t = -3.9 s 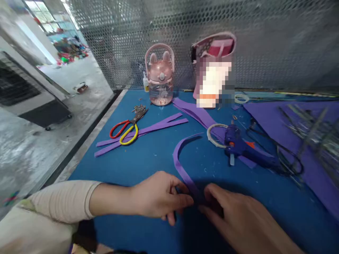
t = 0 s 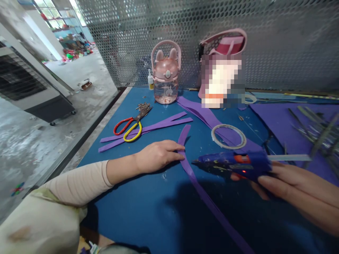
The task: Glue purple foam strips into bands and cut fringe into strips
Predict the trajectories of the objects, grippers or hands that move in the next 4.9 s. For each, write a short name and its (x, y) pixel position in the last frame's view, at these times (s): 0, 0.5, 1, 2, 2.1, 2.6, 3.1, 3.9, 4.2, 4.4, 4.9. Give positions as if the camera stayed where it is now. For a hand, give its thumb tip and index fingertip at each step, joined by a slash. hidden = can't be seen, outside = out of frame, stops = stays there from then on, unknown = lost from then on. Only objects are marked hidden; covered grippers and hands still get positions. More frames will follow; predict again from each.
long purple foam strip: (199, 189) (203, 192) (204, 192) (203, 182) (202, 182) (199, 183) (206, 172) (205, 183) (205, 179) (205, 180) (202, 179)
blue hot glue gun: (237, 164) (220, 166) (227, 172) (250, 147) stops
left hand: (178, 158)/(185, 158) (180, 161)/(184, 159) (179, 160)/(185, 160) (184, 175)/(177, 173) (188, 180)/(191, 163) (195, 182)/(190, 175) (193, 176)/(194, 154) (211, 179)/(203, 175) (202, 169)/(202, 169) (201, 165)/(197, 167) (198, 158)/(196, 161)
right hand: (253, 173)/(256, 190) (236, 175)/(237, 184) (245, 179)/(249, 194) (208, 184)/(205, 187) (211, 181)/(205, 186) (217, 186)/(204, 186) (217, 178)/(209, 177) (207, 184)/(203, 190) (206, 183)/(201, 188) (205, 183)/(202, 190) (205, 184)/(200, 185)

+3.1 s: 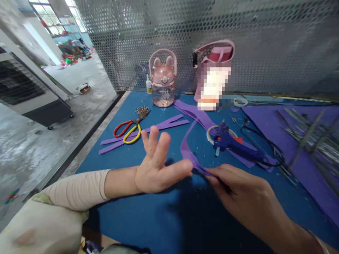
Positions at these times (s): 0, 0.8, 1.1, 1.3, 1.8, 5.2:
long purple foam strip: (201, 170) (200, 180) (200, 176) (200, 177) (197, 176) (207, 189)
blue hot glue gun: (236, 145) (236, 145) (236, 145) (236, 145) (236, 145) (240, 137)
left hand: (189, 173)/(188, 152) (204, 175)/(198, 172) (196, 166)/(197, 167) (195, 162)/(193, 165) (192, 155)/(191, 160) (184, 157)/(185, 153)
right hand: (211, 175)/(205, 175) (202, 181)/(199, 187) (201, 180)/(197, 185) (200, 180)/(198, 187) (200, 181)/(196, 182) (250, 148)/(241, 129)

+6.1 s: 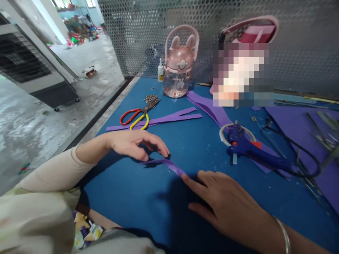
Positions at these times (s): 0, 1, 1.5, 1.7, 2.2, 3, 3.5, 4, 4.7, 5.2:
long purple foam strip: (182, 174) (209, 209) (192, 184) (194, 174) (190, 159) (182, 148) (185, 151) (186, 156) (186, 157) (188, 163)
left hand: (149, 161)/(167, 160) (170, 166)/(178, 156) (211, 174)/(197, 169) (196, 153)/(182, 151) (194, 154)/(185, 146) (187, 130)/(183, 120) (180, 139)/(183, 139) (186, 153)/(182, 142) (190, 164)/(186, 158) (191, 166)/(185, 159)
right hand: (193, 201)/(182, 178) (202, 180)/(191, 149) outside/(331, 130) (238, 181)/(225, 155) (200, 182)/(199, 165) (190, 188)/(195, 169) (219, 204)/(207, 216) (195, 207)/(200, 208) (215, 212)/(201, 208) (217, 223)/(204, 229)

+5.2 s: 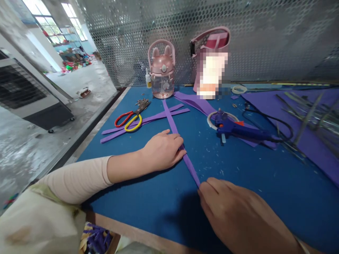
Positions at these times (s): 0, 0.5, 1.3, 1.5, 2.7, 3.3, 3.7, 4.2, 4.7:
long purple foam strip: (183, 148) (183, 150) (178, 139) (178, 137) (183, 141) (184, 147) (184, 150) (184, 145) (184, 146)
blue hot glue gun: (237, 128) (237, 128) (235, 127) (231, 125) (228, 162) (222, 152) (227, 157) (233, 165) (235, 169)
left hand: (186, 152)/(180, 147) (189, 157)/(181, 158) (203, 183)/(187, 157) (189, 155)/(188, 153) (207, 189)/(192, 143) (178, 150)/(189, 136) (181, 151)/(190, 139) (186, 154)/(187, 157) (190, 161)/(188, 161)
right hand: (218, 197)/(207, 205) (203, 187)/(209, 208) (240, 134)/(232, 114) (238, 131)/(228, 117) (233, 168)/(219, 166) (225, 157)/(226, 165) unknown

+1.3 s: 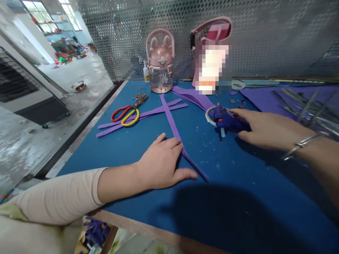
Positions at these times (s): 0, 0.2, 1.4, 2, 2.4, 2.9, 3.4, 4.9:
long purple foam strip: (176, 134) (176, 131) (180, 135) (181, 142) (182, 145) (181, 140) stops
blue hot glue gun: (232, 123) (228, 121) (224, 156) (219, 146) (223, 151) (229, 158) (231, 162) hidden
left hand: (200, 176)/(184, 152) (186, 149)/(185, 148) (203, 182)/(190, 138) (175, 145)/(187, 131) (178, 146)/(187, 133) (183, 148)/(184, 152) (187, 155)/(185, 155) (191, 176)/(185, 159)
right hand: (237, 129)/(230, 109) (234, 127)/(226, 112) (229, 161)/(215, 160) (222, 151)/(222, 159) unknown

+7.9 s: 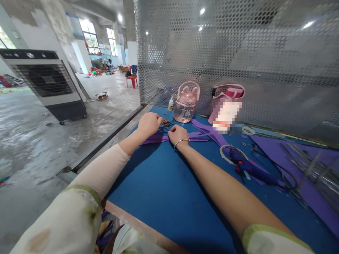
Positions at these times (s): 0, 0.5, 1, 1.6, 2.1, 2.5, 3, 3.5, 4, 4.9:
long purple foam strip: (165, 138) (168, 139) (172, 134) stops
blue hot glue gun: (252, 168) (252, 168) (252, 168) (250, 167) (243, 166) (246, 165) (258, 173) stops
wide purple foam strip: hidden hidden hidden (219, 138) (217, 134) (203, 148) (206, 191) (202, 195) (208, 194) (205, 200)
red and yellow scissors: (163, 126) (168, 127) (165, 131) (162, 134) stops
left hand: (161, 118)/(158, 123) (167, 129)/(163, 132) (170, 141)/(163, 138) (215, 135)/(226, 133) (216, 125)/(214, 126) (203, 149)/(190, 147) (195, 194)/(194, 188) (184, 191)/(184, 195) (197, 198)/(194, 197) (198, 200)/(191, 199)
right hand: (167, 133)/(170, 130) (166, 133)/(168, 129) (172, 130)/(173, 127) (250, 174)/(246, 157) (251, 173)/(241, 161) (257, 174)/(245, 161) (223, 201)/(215, 200) (225, 207)/(219, 208) (217, 216)/(215, 196) (240, 212)/(247, 228)

